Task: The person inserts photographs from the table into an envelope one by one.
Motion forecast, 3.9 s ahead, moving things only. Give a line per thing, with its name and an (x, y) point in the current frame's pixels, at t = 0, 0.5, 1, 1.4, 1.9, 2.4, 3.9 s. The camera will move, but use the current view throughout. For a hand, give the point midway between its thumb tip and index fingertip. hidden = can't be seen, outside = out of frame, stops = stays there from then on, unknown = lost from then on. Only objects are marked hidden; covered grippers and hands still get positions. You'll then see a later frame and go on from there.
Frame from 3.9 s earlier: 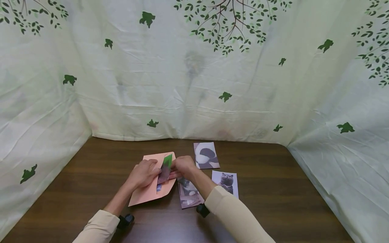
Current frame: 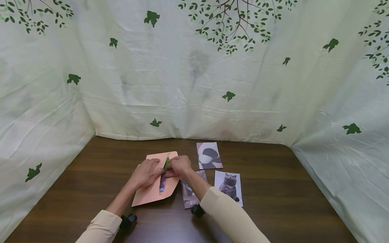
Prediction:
right hand: (160, 165) (161, 165) (166, 164) (179, 159) (202, 153) (222, 155) (234, 172)

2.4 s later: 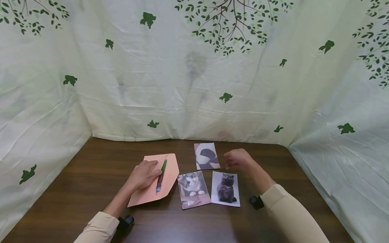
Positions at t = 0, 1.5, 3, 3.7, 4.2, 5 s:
dark gray cat photograph: (226, 188) (226, 188) (225, 183) (216, 172) (200, 166) (179, 165)
right hand: (219, 156) (231, 174) (230, 168) (223, 158) (209, 153) (190, 152)

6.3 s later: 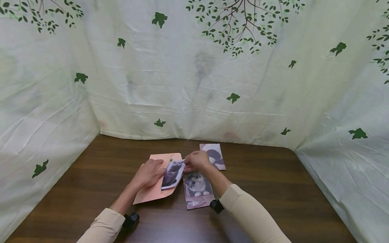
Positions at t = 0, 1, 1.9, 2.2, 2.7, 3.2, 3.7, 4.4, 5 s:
right hand: (178, 161) (172, 164) (171, 167) (169, 165) (167, 165) (166, 164) (166, 164) (181, 160) (203, 159)

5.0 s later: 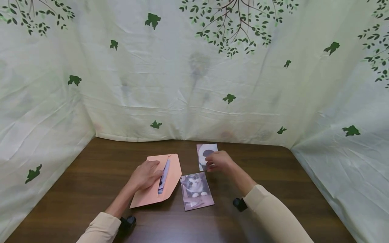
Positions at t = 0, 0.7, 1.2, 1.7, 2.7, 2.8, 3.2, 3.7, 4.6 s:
right hand: (200, 160) (219, 158) (219, 159) (219, 159) (214, 158) (214, 157) (212, 156) stops

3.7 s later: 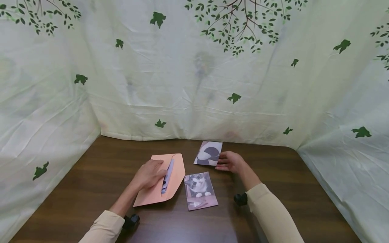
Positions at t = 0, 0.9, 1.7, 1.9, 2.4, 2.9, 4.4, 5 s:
black-and-white panda photograph: (208, 153) (210, 154) (215, 152) (212, 155) (203, 157) (195, 161) (186, 174) (176, 175)
right hand: (213, 155) (213, 157) (219, 154) (216, 155) (208, 158) (201, 161) (191, 169) (181, 172)

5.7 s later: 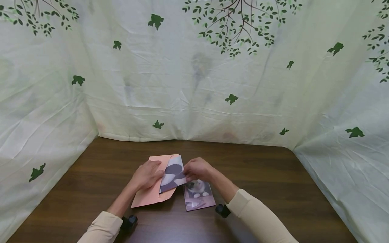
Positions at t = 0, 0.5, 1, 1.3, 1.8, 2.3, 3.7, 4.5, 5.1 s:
right hand: (176, 172) (172, 170) (170, 169) (168, 170) (165, 171) (163, 171) (165, 169) (191, 162) (203, 167)

